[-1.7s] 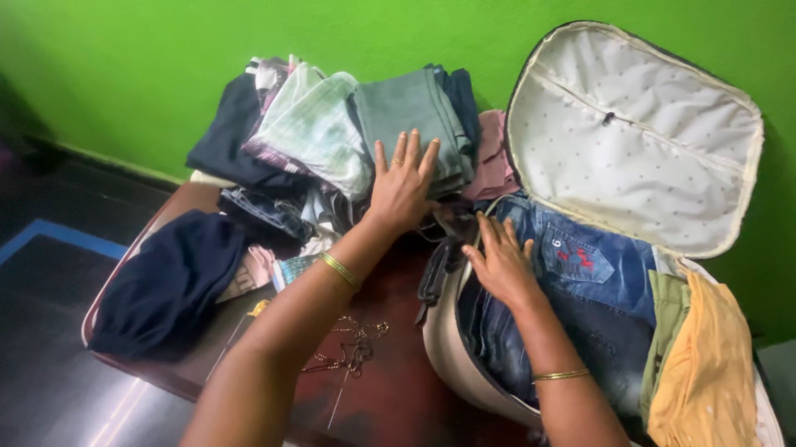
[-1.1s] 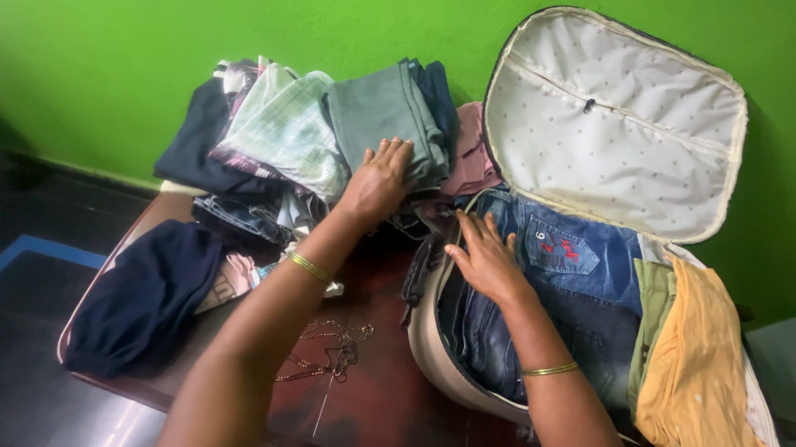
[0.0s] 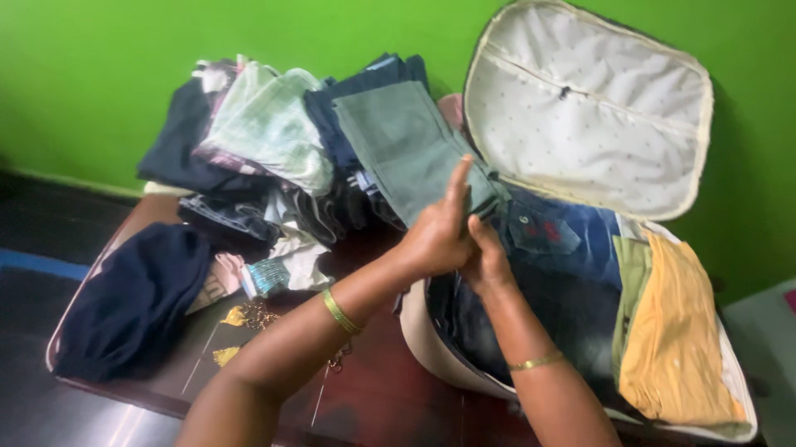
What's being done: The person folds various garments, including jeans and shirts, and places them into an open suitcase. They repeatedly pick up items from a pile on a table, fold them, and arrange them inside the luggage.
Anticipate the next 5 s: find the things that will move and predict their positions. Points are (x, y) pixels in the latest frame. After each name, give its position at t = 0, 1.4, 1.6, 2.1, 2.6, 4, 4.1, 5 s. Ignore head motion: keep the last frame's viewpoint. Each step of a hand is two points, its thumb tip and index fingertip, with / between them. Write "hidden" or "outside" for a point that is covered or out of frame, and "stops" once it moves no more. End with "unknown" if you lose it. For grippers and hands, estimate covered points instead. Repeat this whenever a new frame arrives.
folded grey-green trousers: (417, 155) (554, 220) (552, 209) (537, 222) stops
left hand: (467, 232)/(460, 152) (455, 203)/(459, 179) (470, 184)/(470, 162) (460, 201)/(459, 177) (485, 192)/(490, 168) (509, 217)/(495, 172) (508, 216)/(494, 173) (508, 222)/(492, 176)
right hand: (477, 217)/(452, 202) (640, 225)/(642, 209) (634, 219)/(642, 208) (609, 232)/(634, 222) (590, 218)/(611, 200) (556, 230)/(589, 203) (556, 227)/(588, 203) (562, 229)/(584, 208)

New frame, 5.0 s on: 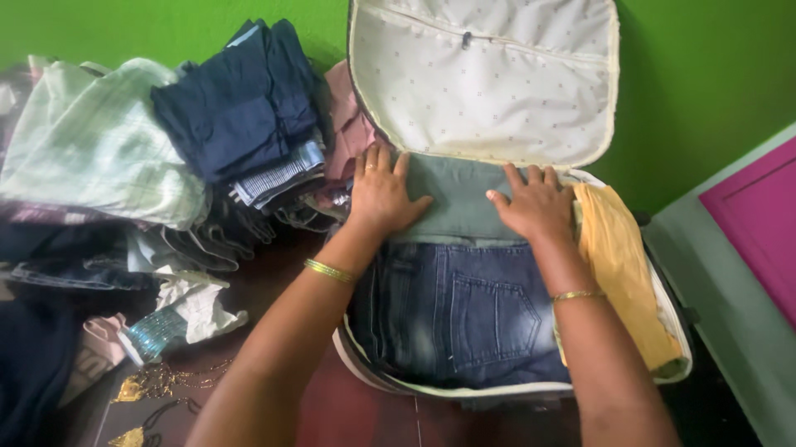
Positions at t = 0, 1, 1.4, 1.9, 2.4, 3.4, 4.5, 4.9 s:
folded navy blue garment: (239, 103) (239, 103) (239, 103) (239, 103) (239, 103) (239, 103) (231, 81) (235, 115)
left hand: (430, 200)/(402, 149) (424, 196)/(410, 155) (422, 204)/(410, 163) (424, 205)/(410, 164) (418, 206)/(406, 171) (266, 169)/(245, 112) (219, 123)/(217, 79) (247, 132)/(246, 90)
right hand: (490, 193)/(509, 163) (437, 190)/(449, 157) (440, 197)/(452, 168) (453, 197)/(470, 166) (454, 192)/(470, 163) (436, 202)/(445, 171) (397, 179)/(414, 141) (313, 136)/(287, 117)

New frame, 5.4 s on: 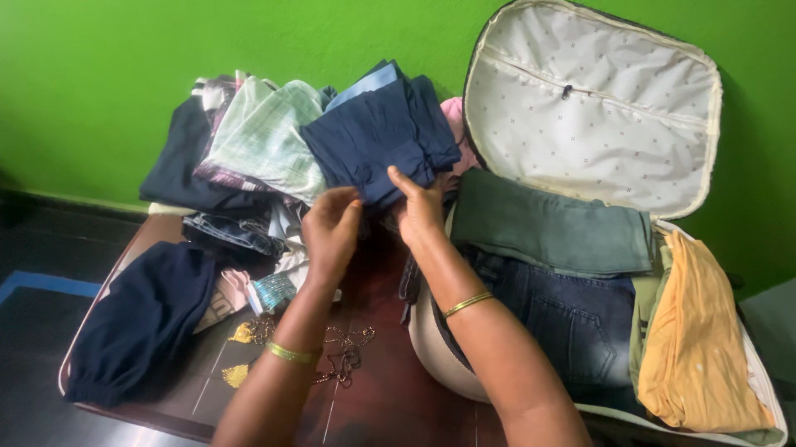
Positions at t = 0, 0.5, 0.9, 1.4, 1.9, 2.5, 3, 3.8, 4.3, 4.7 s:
folded navy blue garment: (381, 139) (402, 154) (452, 208) (512, 238) (536, 235) (538, 239) (554, 313) (572, 322) (567, 328) (567, 328)
left hand: (357, 202)/(353, 191) (311, 203)/(360, 205) (333, 195)/(384, 202) (445, 232)/(449, 203) (484, 229)/(484, 204) (483, 236)/(484, 208) (491, 342)/(469, 263) (504, 336)/(507, 274) (529, 336)/(561, 236) (520, 349)/(540, 260)
right hand: (390, 173)/(415, 150) (444, 169)/(445, 155) (526, 219)/(515, 213) (588, 248)/(578, 240) (593, 242)/(598, 232) (595, 245)/(616, 220) (616, 331)/(629, 296) (635, 342)/(650, 307) (618, 363)/(653, 289) (593, 388)/(596, 299)

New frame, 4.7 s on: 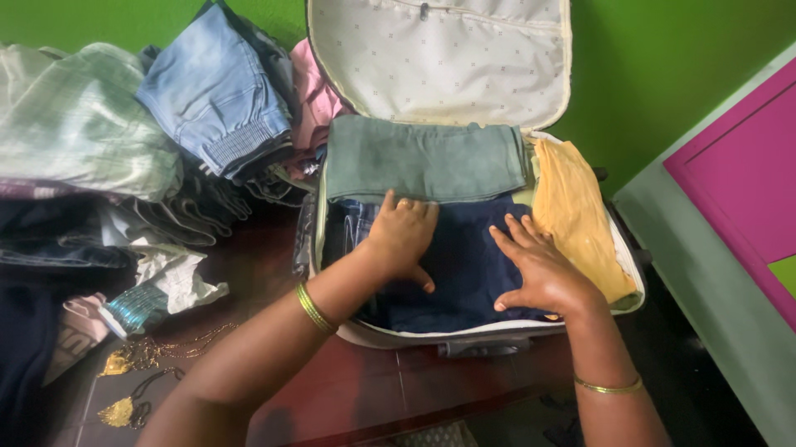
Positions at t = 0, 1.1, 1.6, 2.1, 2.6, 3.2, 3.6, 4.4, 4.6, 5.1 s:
left hand: (429, 294)/(431, 200) (426, 328)/(439, 227) (410, 333)/(434, 228) (426, 314)/(449, 214) (481, 258)/(480, 173) (482, 263)/(475, 182) (482, 263)/(473, 181) (482, 258)/(473, 179) (437, 291)/(456, 194) (403, 334)/(424, 228)
right hand: (501, 309)/(490, 224) (491, 310)/(489, 221) (497, 316)/(481, 225) (510, 246)/(514, 202) (529, 148)/(539, 136) (526, 153)/(535, 146) (551, 196)/(585, 165) (559, 268)/(579, 219) (546, 264)/(546, 214) (513, 318)/(484, 222)

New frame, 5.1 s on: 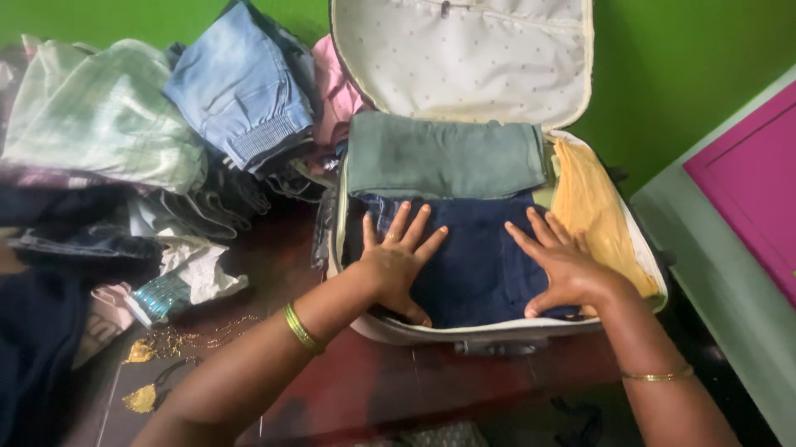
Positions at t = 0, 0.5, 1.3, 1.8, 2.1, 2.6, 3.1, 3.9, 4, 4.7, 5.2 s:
light blue jeans with elastic waist: (238, 87) (238, 87) (238, 87) (238, 87) (227, 90) (219, 85) (210, 69) (245, 128) (261, 142) (399, 200) (393, 208)
left hand: (419, 334)/(442, 227) (421, 337)/(443, 231) (408, 321)/(406, 227) (314, 128)/(306, 91) (313, 124)/(305, 116) (296, 119)/(291, 108) (221, 96)/(212, 82) (315, 213)/(296, 175) (291, 186)/(277, 159) (304, 173)/(253, 163) (344, 190)/(274, 131)
right hand: (531, 322)/(503, 222) (530, 325)/(508, 229) (425, 306)/(407, 217) (386, 211)/(393, 158) (381, 211)/(386, 161) (380, 211)/(385, 161) (383, 211)/(388, 161) (320, 172)/(311, 169) (329, 177)/(314, 156) (510, 206)/(479, 187) (501, 237)/(474, 214)

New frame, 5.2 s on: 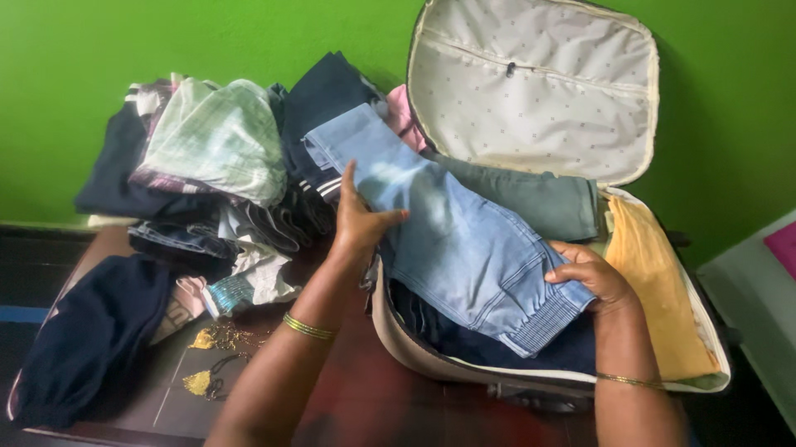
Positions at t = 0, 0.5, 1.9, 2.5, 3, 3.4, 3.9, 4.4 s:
light blue jeans with elastic waist: (448, 236) (470, 249) (539, 276) (557, 222) (519, 296) (509, 293) stops
left hand: (407, 214)/(355, 159) (421, 209)/(415, 158) (562, 211)/(583, 198) (548, 167)/(527, 133) (448, 271)/(444, 256) (457, 294)/(456, 210) (441, 342)/(477, 237) (440, 349)/(473, 247)
right hand: (550, 276)/(524, 253) (543, 286)/(525, 259) (603, 274)/(632, 196) (623, 324)/(611, 260) (590, 274)/(575, 251) (585, 270)/(588, 226) (554, 345)/(555, 249) (550, 365)/(551, 259)

